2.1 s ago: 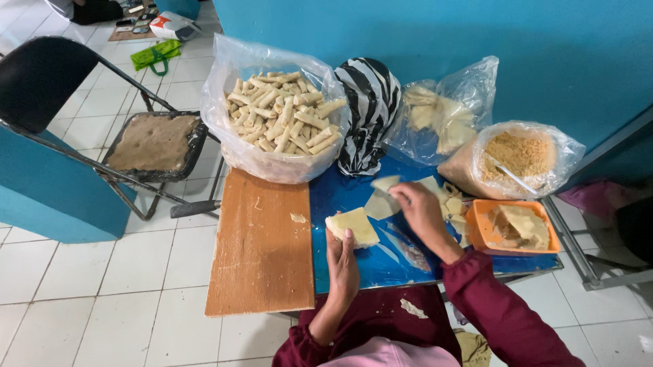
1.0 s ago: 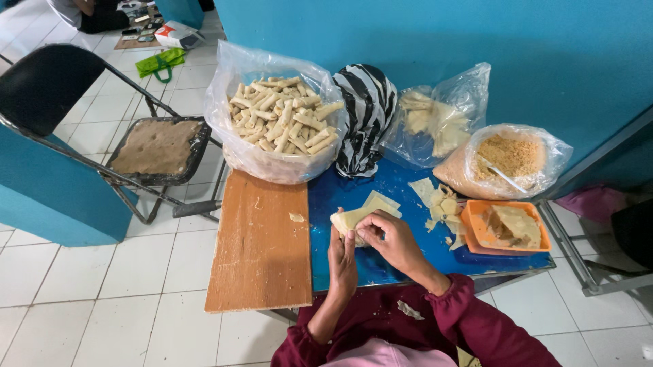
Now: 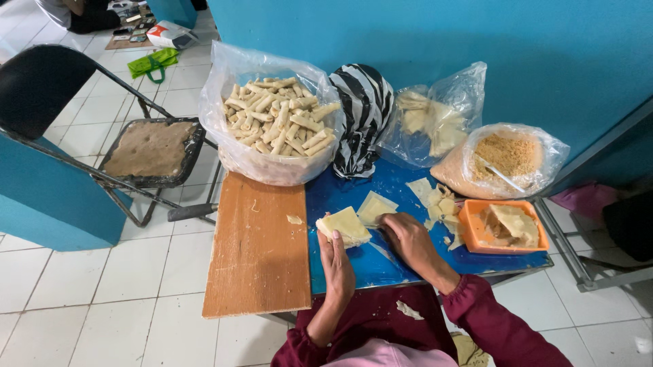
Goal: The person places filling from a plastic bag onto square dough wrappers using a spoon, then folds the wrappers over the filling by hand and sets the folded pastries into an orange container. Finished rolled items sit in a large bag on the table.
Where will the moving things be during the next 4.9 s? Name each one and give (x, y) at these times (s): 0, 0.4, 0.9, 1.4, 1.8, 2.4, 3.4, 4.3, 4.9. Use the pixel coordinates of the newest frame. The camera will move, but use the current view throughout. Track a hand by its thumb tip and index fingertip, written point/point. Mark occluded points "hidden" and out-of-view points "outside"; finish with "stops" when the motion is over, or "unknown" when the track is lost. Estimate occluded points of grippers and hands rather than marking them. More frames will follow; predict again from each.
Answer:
square dough wrapper: hidden hidden (356, 221) (376, 216) (378, 215) (379, 211) (379, 211) hidden hidden
square dough wrapper: hidden hidden hidden hidden hidden hidden (365, 229) (377, 219) (378, 212)
left hand: (333, 232)/(330, 214) (340, 231)/(332, 212) (349, 232)/(344, 214) (340, 232)/(337, 216) (341, 232)/(338, 215) (341, 231)/(344, 212) (365, 229)/(356, 219) (325, 233)/(329, 213) (330, 233)/(339, 210)
right hand: (386, 228)/(381, 219) (378, 234)/(374, 222) (366, 226)/(365, 226) (387, 216)/(384, 212) (387, 236)/(383, 226) (357, 244)/(359, 229) (369, 237)/(367, 229) (384, 238)/(384, 233) (356, 240)/(359, 229)

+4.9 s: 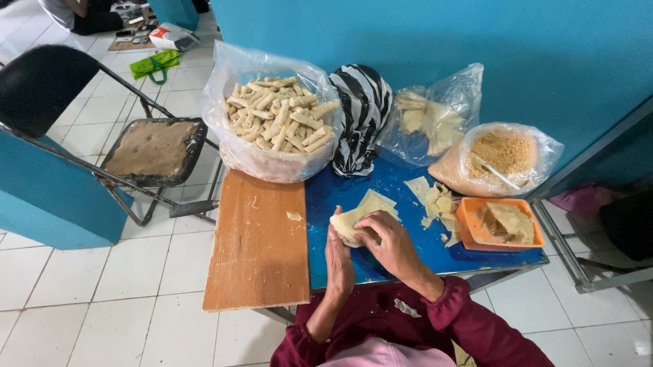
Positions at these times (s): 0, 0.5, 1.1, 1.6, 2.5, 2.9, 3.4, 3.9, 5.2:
square dough wrapper: hidden (360, 225) (377, 222) (377, 230) (379, 234) hidden hidden hidden hidden
square dough wrapper: hidden hidden hidden hidden (387, 213) (377, 234) (376, 244) (376, 244) hidden
square dough wrapper: hidden hidden hidden hidden hidden hidden hidden (358, 226) (379, 241)
left hand: (330, 231)/(339, 208) (358, 232)/(347, 209) (334, 231)/(325, 210) (340, 236)/(327, 210) (337, 233)/(331, 211) (333, 235)/(324, 210) (344, 232)/(334, 208) (359, 235)/(346, 210) (329, 230)/(326, 211)
right hand: (355, 237)/(358, 226) (368, 230)/(365, 232) (389, 226)/(387, 221) (383, 250)/(380, 241) (397, 209)/(393, 207) (386, 252)/(382, 245) (371, 245)/(374, 229) (365, 232)/(364, 230) (386, 265)/(384, 257)

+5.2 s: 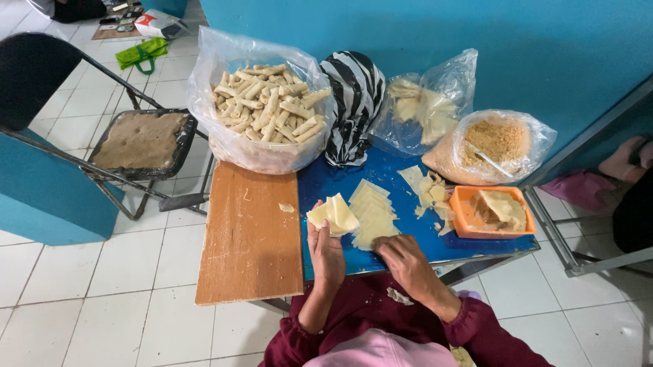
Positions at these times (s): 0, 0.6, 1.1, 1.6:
stack of square dough wrappers: (333, 216) (344, 213) (349, 218) (335, 215)
square dough wrapper: hidden hidden (369, 210) (388, 213)
left hand: (323, 221)/(319, 202) (338, 222)/(333, 198) (347, 224)/(338, 200) (328, 223)/(317, 202)
right hand: (381, 255)/(378, 247) (372, 241)/(372, 229) (382, 213)/(379, 209) (401, 220)/(398, 218)

